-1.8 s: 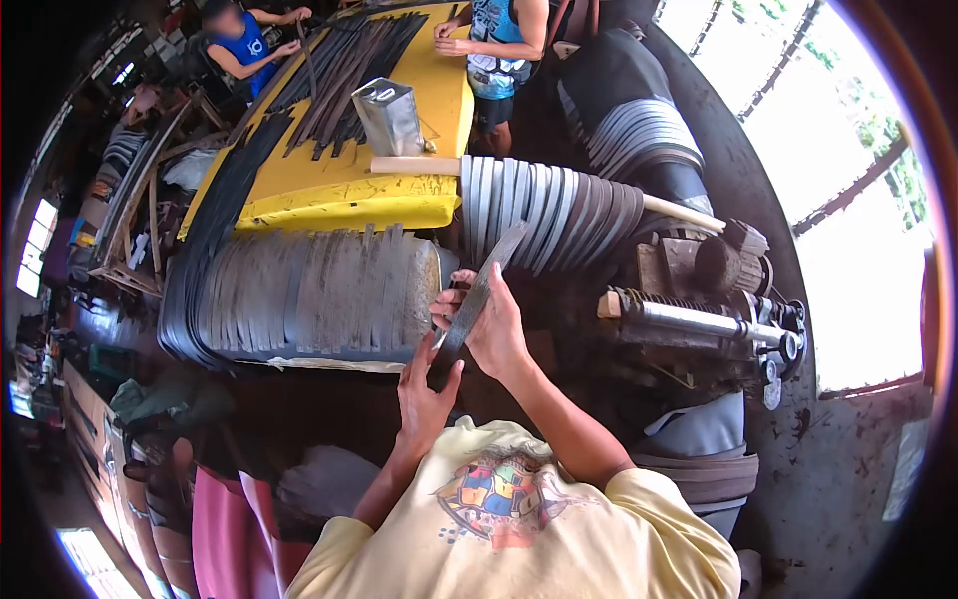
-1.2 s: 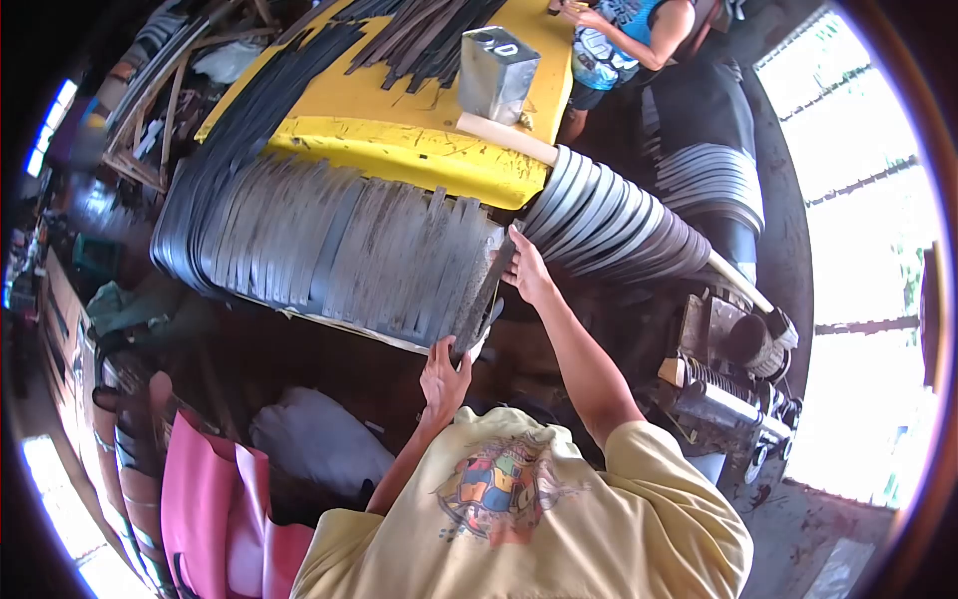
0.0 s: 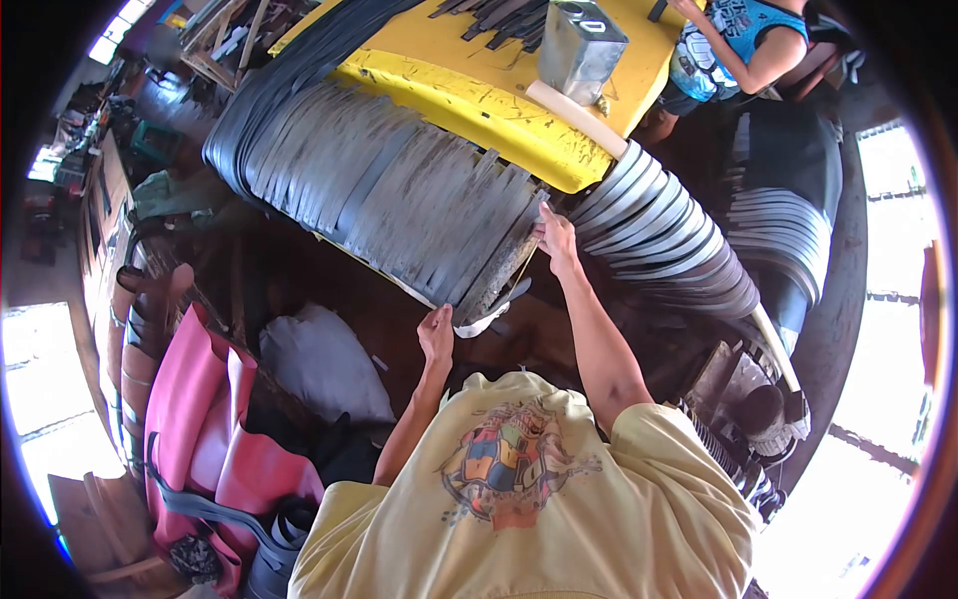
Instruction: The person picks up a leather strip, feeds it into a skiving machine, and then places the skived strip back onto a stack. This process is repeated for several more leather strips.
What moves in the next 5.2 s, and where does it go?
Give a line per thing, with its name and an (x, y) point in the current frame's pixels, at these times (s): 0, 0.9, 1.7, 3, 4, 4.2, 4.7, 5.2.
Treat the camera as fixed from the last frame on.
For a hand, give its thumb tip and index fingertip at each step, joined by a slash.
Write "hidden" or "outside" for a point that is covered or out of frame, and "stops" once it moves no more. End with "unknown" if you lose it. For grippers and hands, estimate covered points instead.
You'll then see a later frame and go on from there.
dark leather strip: hidden hidden hidden (483, 239) (479, 246) (479, 246) (517, 259) (622, 433)
left hand: (447, 305)/(448, 310) (439, 287)/(440, 287) (451, 299)/(452, 309) (459, 298)/(440, 277) (456, 282)/(427, 251) unknown
right hand: (543, 202)/(542, 220) (492, 223)/(492, 253) (517, 253)/(518, 272) (514, 186)/(516, 183) (489, 199)/(491, 197) (491, 197)/(492, 196) (511, 286)/(526, 257) (600, 442)/(629, 440)

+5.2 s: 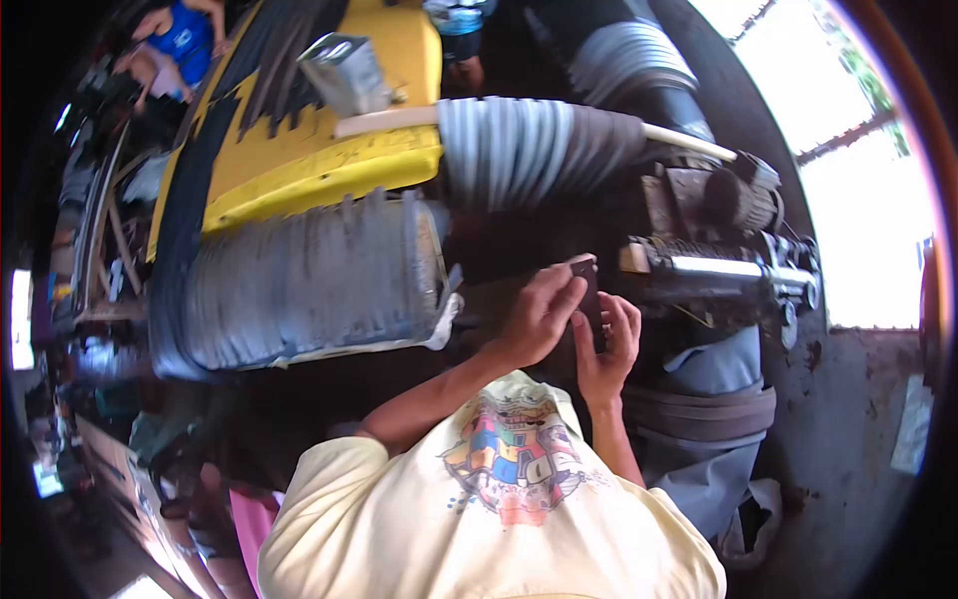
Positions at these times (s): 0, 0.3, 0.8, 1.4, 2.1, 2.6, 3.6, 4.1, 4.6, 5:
dark leather strip: (588, 297) (660, 321) (680, 307) (678, 241) (723, 233) (757, 285) (431, 265) (384, 281) (391, 260) (398, 253)
left hand: (575, 284)/(585, 268) (624, 219)/(619, 208) (681, 221)/(668, 212) (674, 217)/(663, 206) (765, 192)/(763, 181) (783, 333)/(810, 341) (434, 342)/(366, 328) (387, 334)/(367, 326) (397, 315)/(381, 312) (405, 315)/(384, 310)
right hand: (575, 319)/(596, 295) (657, 345)/(678, 333) (679, 324)/(694, 314) (677, 307)/(694, 293) (682, 310)/(696, 299) (766, 229)/(717, 230) (455, 178)/(429, 203) (374, 204)/(377, 216) (368, 190)/(372, 191) (368, 183)/(379, 183)

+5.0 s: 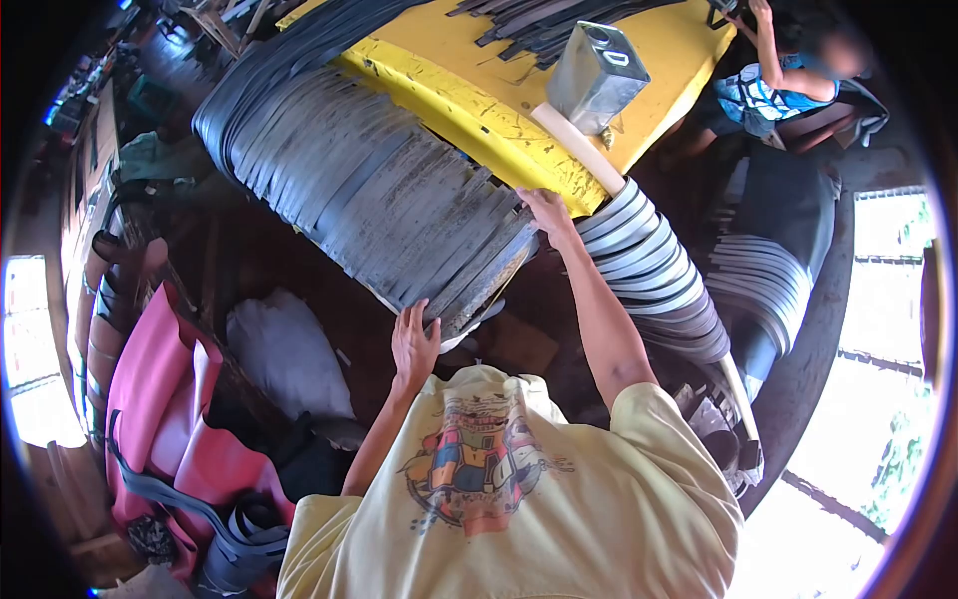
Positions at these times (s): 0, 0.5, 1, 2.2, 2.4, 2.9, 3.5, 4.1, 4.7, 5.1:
left hand: (436, 320)/(425, 302) (432, 322)/(421, 302) (401, 330)/(391, 320) (612, 436)/(610, 415) (631, 453)/(628, 441) (634, 459)/(633, 447) (633, 460)/(629, 448) (638, 469)/(634, 438) (418, 323)/(413, 327) (411, 313)/(407, 325)
right hand: (519, 188)/(524, 192) (515, 182)/(520, 193) (513, 181)/(526, 185) (582, 475)/(584, 467) (592, 483)/(596, 469) (563, 474)/(562, 459) (561, 466)/(559, 452) (547, 457)/(540, 450) (509, 403)/(513, 391) (425, 324)/(433, 334)

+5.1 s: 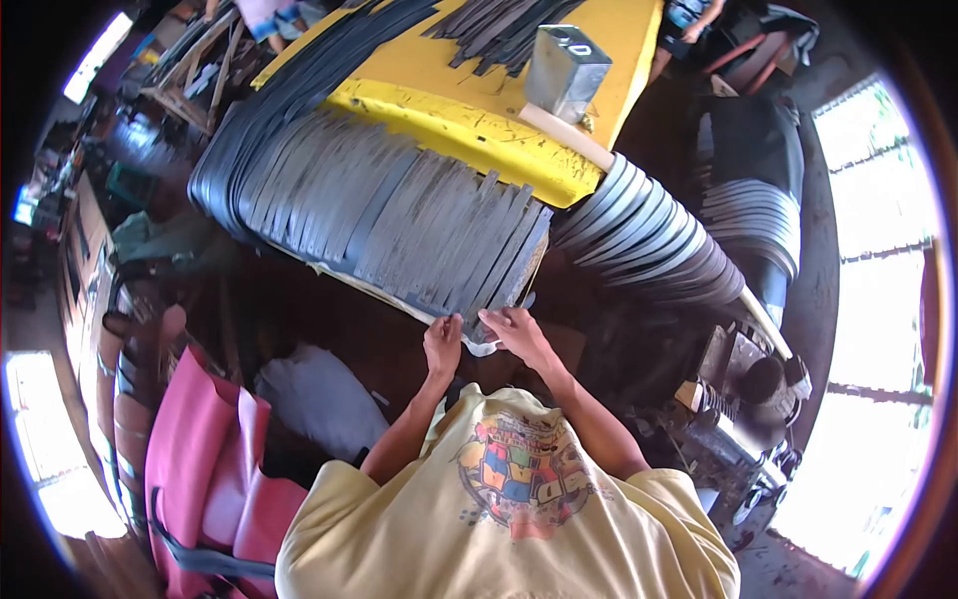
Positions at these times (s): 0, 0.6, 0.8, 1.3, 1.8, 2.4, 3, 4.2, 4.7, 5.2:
dark leather strip: (488, 258) (569, 258) (664, 375) (702, 461) (709, 451) (750, 407) (767, 455) (561, 301) (482, 255) (486, 256)
left hand: (459, 315)/(456, 328) (474, 337)/(480, 343) (536, 385)/(547, 377) (731, 368)/(732, 356) (739, 398)/(732, 385) (773, 387)/(777, 379) (771, 475)/(787, 487) (473, 375)/(460, 354) (441, 317)/(426, 305) (464, 321)/(450, 313)
right hand: (481, 313)/(487, 326) (636, 213)/(608, 191) (745, 393)/(732, 341) (688, 468)/(707, 468) (703, 450)/(717, 449) (700, 452)/(716, 450) (762, 453)/(739, 433) (633, 259)/(594, 256) (513, 180)/(515, 181) (508, 188)/(512, 188)

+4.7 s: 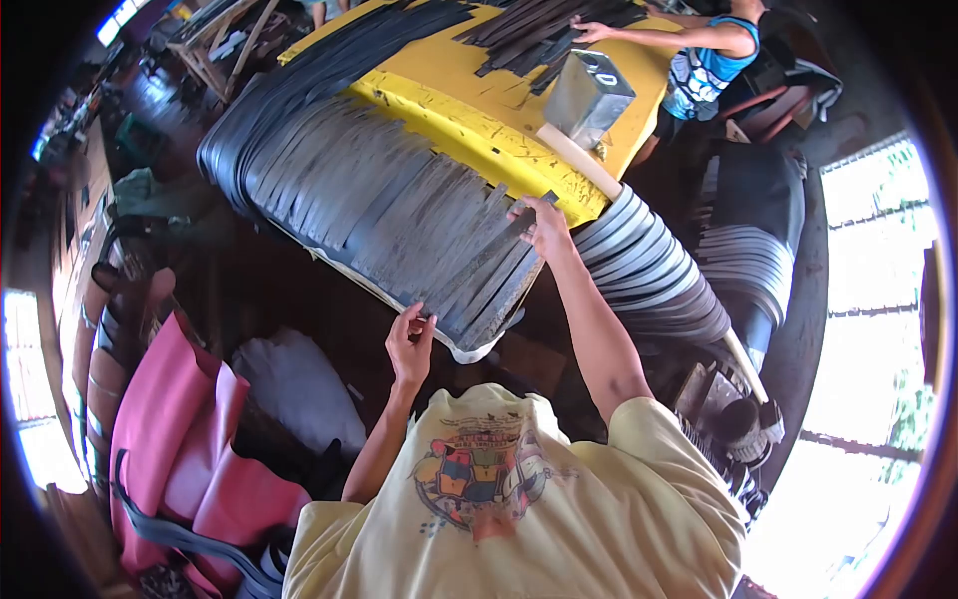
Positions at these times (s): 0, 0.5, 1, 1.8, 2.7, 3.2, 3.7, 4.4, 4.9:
dark leather strip: hidden hidden hidden (474, 239) (466, 276) (668, 432) (667, 493) (700, 440) (694, 429)
left hand: (434, 320)/(420, 306) (454, 326)/(441, 317) (456, 329)/(441, 319) (440, 286)/(432, 273) (498, 276)/(495, 241) (678, 461)/(687, 443) (724, 428)/(723, 415) (712, 423)/(708, 411) (703, 396)/(702, 387)
right hand: (523, 196)/(524, 197) (516, 203)/(519, 203) (529, 183)/(532, 193) (518, 191)/(518, 182) (525, 310)/(540, 258) (646, 461)/(670, 452) (649, 508)/(666, 508) (664, 479)/(681, 479) (665, 481)/(682, 480)

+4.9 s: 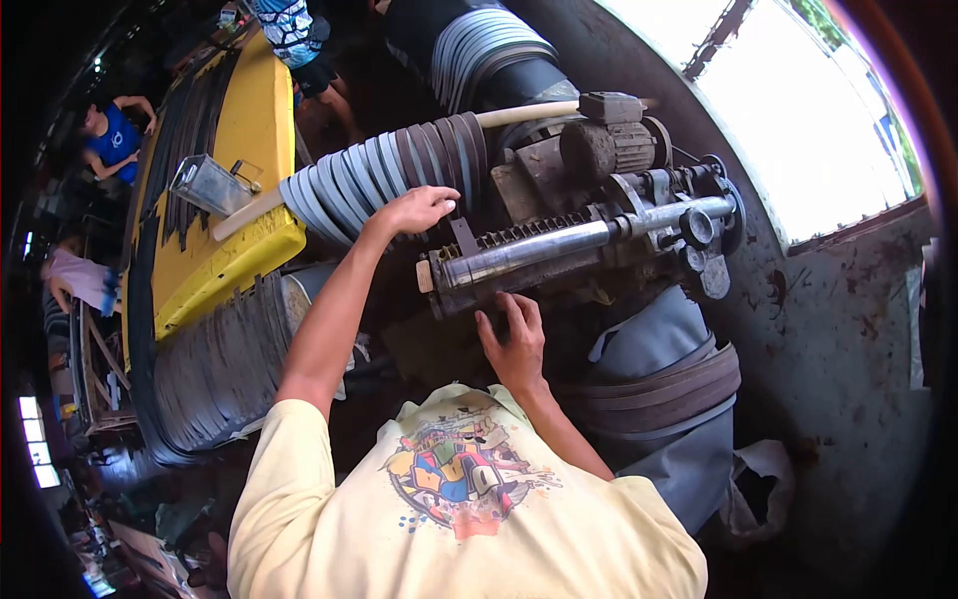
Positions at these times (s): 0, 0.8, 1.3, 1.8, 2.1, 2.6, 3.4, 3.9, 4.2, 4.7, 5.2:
dark leather strip: (467, 240) (464, 219) (450, 186) (391, 161) (283, 306) (233, 371) (229, 363) (249, 337) (255, 333) stops
left hand: (453, 204)/(455, 197) (443, 174)/(463, 170) (409, 102)/(442, 92) (295, 102)/(367, 57) (213, 347)/(220, 357) (259, 416)/(217, 406) (244, 406)/(234, 401) (265, 376)/(253, 374) stops
right hand: (485, 317)/(502, 294) (484, 319)/(503, 294) (482, 322)/(498, 299) (465, 204)/(405, 241) (358, 198)/(334, 239) (228, 300)/(224, 323) (203, 303)/(213, 300) (231, 293)/(235, 288) (237, 290)/(245, 287) (238, 288)/(254, 281) (242, 291)/(258, 283)

